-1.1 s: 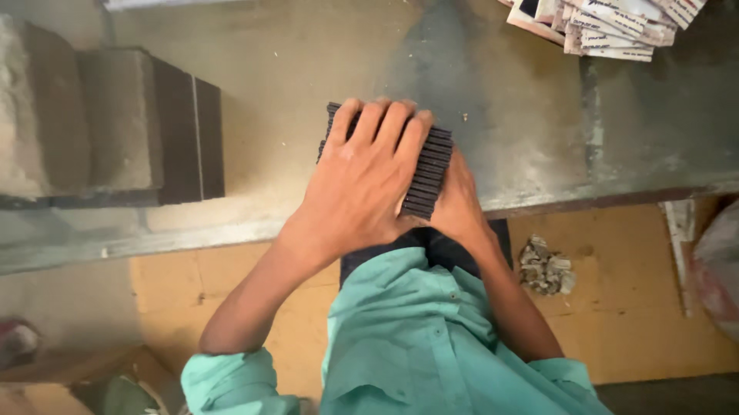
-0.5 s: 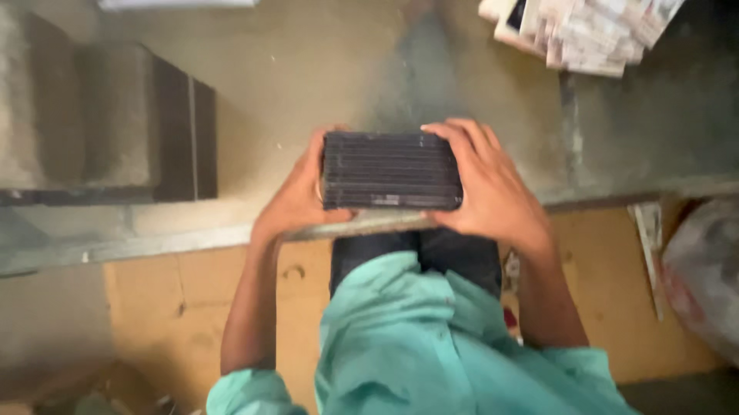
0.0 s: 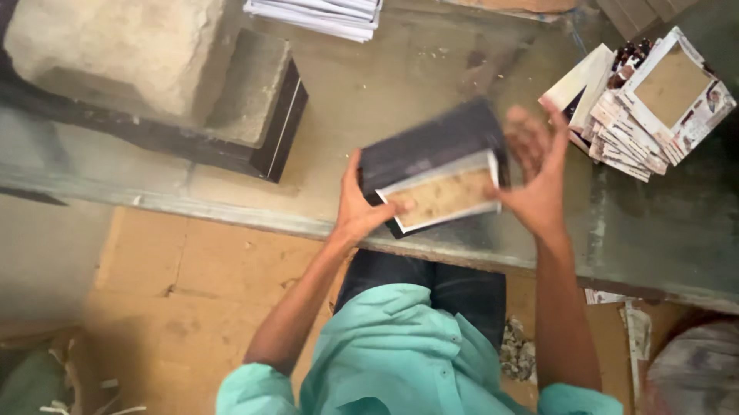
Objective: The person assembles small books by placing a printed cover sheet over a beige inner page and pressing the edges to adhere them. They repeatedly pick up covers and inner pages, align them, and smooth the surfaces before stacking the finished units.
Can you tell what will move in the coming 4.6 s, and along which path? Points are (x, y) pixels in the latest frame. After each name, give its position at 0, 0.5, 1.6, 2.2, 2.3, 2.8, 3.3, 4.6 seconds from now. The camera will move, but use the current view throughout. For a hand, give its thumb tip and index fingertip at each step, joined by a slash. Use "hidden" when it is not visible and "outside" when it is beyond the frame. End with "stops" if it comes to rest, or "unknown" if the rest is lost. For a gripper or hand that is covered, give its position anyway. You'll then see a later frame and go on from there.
stack of black booklets with beige inner page: (432, 171) (337, 140) (328, 145) stops
left hand: (411, 197)/(368, 146) (308, 171)/(320, 172) (219, 241)/(223, 226) (318, 240)/(286, 240) (358, 249)/(312, 231) (456, 169)/(477, 153) (388, 5)/outside outside
right hand: (482, 195)/(546, 113) (353, 180)/(361, 164) (600, 279)/(628, 304) (536, 274)/(578, 293) (519, 263)/(568, 271) (610, 243)/(649, 236) (554, 230)/(586, 218) (550, 228)/(569, 215)

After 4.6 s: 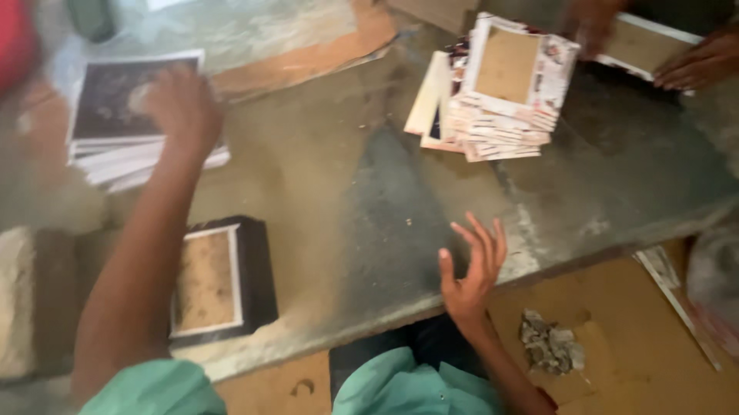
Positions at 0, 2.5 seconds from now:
left hand: (203, 88)/(179, 77) (210, 374)/(183, 373)
right hand: (441, 250)/(453, 227) (215, 109)/(217, 120)

